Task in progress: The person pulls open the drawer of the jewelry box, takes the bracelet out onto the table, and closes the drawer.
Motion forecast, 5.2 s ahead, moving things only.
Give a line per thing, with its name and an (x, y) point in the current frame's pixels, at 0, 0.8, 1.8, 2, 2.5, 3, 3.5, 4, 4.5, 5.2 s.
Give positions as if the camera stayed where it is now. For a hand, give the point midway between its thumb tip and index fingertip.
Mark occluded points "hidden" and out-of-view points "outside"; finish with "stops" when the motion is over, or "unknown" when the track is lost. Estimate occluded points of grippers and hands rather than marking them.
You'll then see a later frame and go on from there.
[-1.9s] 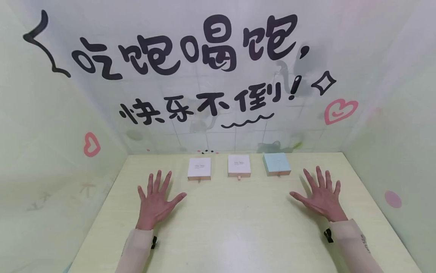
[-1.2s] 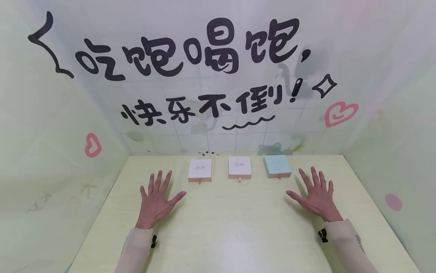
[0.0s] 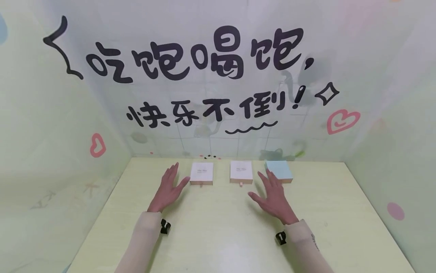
white jewelry box with drawer: (202, 173) (202, 173) (202, 173) (201, 173) (202, 173) (200, 175) (199, 181) (198, 188) (196, 195) (196, 200)
right hand: (248, 183) (222, 179) (206, 179) (205, 179) (205, 179) (205, 180) (206, 180) (207, 182) (204, 185) (203, 187)

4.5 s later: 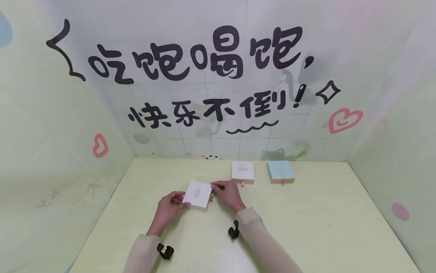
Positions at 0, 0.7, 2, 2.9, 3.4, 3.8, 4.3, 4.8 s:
left hand: (181, 199) (180, 201) (199, 200) stops
right hand: (205, 185) (204, 187) (204, 200) (205, 201) (205, 201) (207, 202) (210, 202) (213, 203)

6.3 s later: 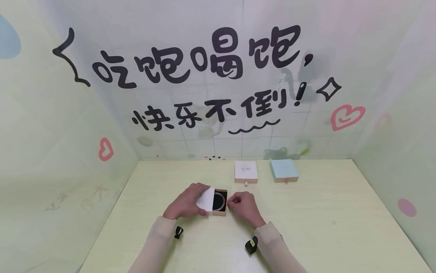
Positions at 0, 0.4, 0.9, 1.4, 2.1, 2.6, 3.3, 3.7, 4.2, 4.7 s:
right hand: (223, 203) (226, 203) (229, 202) (230, 202) (231, 202) (228, 196) (213, 202) stops

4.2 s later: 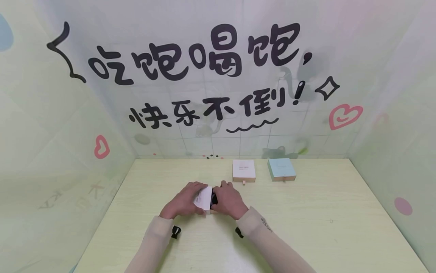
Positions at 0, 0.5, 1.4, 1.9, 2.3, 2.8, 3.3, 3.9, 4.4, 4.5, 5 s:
round bangle bracelet: (216, 199) (215, 199) (217, 202) (211, 223) (207, 237) stops
right hand: (208, 200) (209, 200) (206, 204) (199, 223) (196, 239) (195, 243) (197, 238) (206, 214) (224, 190) (226, 190) (229, 199)

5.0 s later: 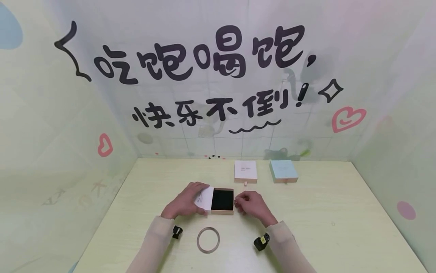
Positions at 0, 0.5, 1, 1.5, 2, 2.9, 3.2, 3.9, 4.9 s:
white jewelry box with drawer: (209, 199) (209, 200) (209, 201) (208, 200) (206, 200) (203, 199) (203, 200) stops
right hand: (230, 200) (229, 201) (229, 202) (227, 201) (219, 201) (209, 201) (208, 201) (208, 197) (203, 194)

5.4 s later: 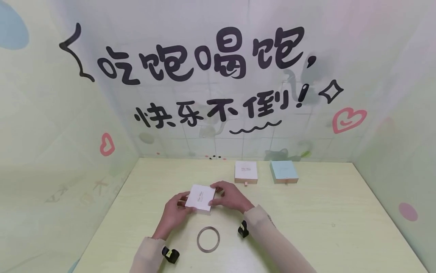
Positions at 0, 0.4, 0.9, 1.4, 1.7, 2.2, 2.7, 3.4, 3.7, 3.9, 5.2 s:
left hand: (186, 200) (186, 198) (187, 191) (188, 187) (188, 186) (188, 186) (195, 175) (222, 160) (229, 160) (231, 162) (231, 170)
right hand: (204, 195) (206, 197) (210, 198) (209, 203) (208, 205) (208, 205) (217, 192) (241, 172) (247, 174) (248, 175) (248, 177)

